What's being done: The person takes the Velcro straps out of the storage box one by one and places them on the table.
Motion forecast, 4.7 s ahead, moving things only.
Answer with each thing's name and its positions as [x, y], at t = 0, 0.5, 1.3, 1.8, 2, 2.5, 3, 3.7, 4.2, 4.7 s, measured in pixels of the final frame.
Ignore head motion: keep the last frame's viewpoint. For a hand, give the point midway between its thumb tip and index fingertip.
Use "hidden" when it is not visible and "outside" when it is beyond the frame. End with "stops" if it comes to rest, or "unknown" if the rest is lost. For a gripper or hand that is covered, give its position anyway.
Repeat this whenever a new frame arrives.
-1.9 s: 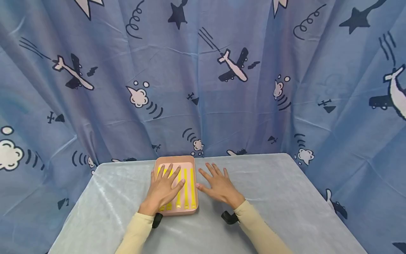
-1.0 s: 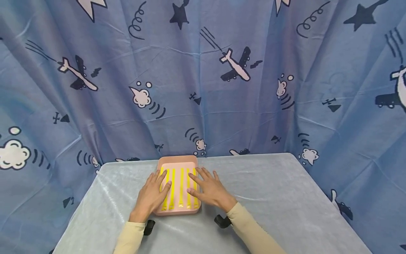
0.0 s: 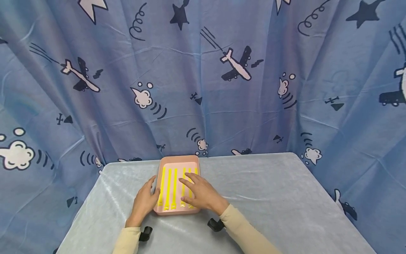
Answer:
right hand: [187, 188] [180, 190] [170, 188] [168, 185] [168, 183] [168, 186] [169, 190] stops

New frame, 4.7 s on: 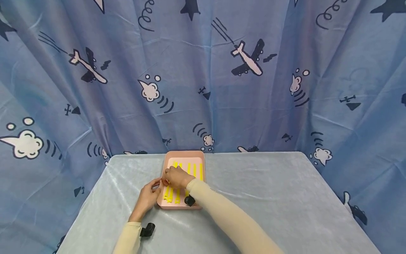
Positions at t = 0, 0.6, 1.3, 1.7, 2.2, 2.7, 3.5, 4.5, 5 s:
yellow Velcro strap: [169, 182] [167, 180] [170, 178] [171, 179] [178, 176] [187, 178] [203, 178] [215, 179] [214, 179]
right hand: [176, 185] [176, 181] [177, 179] [178, 179] [183, 176] [193, 169] [210, 166] [222, 167] [222, 169]

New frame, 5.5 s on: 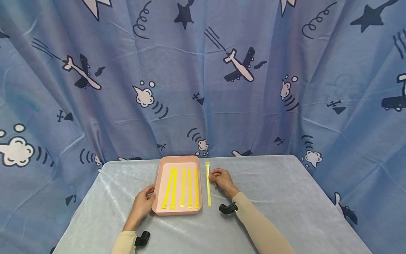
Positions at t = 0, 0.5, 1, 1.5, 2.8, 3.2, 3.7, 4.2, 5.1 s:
right hand: [217, 175] [216, 176] [215, 175] [212, 172] [190, 176] [183, 177] [176, 178] [174, 183] [173, 188]

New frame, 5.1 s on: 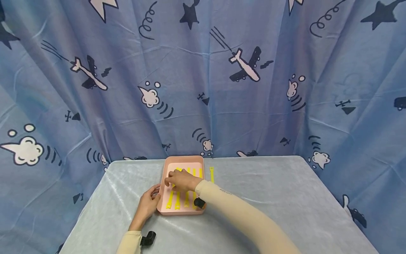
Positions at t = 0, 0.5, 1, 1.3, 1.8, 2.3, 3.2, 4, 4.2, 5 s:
yellow Velcro strap: [173, 189] [173, 188] [172, 189] [173, 189] [172, 188] [171, 186] [176, 182] [185, 180] [189, 181] [198, 177]
right hand: [178, 188] [179, 190] [179, 190] [179, 190] [176, 190] [175, 184] [180, 182] [188, 174] [192, 171] [204, 167]

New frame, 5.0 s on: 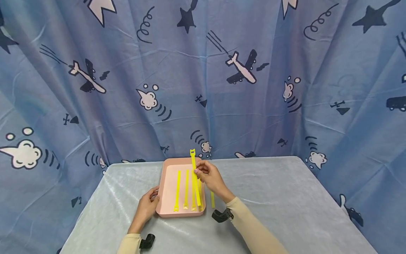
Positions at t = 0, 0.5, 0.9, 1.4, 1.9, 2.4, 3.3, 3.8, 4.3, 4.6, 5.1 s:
yellow Velcro strap: [196, 178] [206, 180] [213, 182] [219, 183] [220, 184] stops
right hand: [202, 168] [213, 170] [219, 172] [225, 174] [227, 175] [228, 177] [228, 178] [227, 176] [221, 174] [217, 174] [211, 174]

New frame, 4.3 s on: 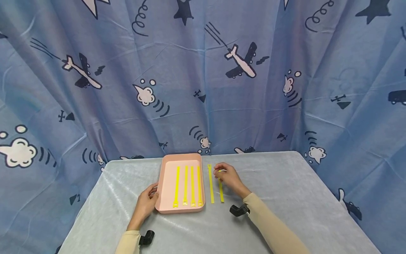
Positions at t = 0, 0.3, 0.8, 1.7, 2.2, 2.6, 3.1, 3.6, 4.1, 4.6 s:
right hand: [221, 170] [217, 170] [210, 170] [197, 173] [187, 175] [182, 176] [180, 182] [182, 186] [182, 187] [178, 189]

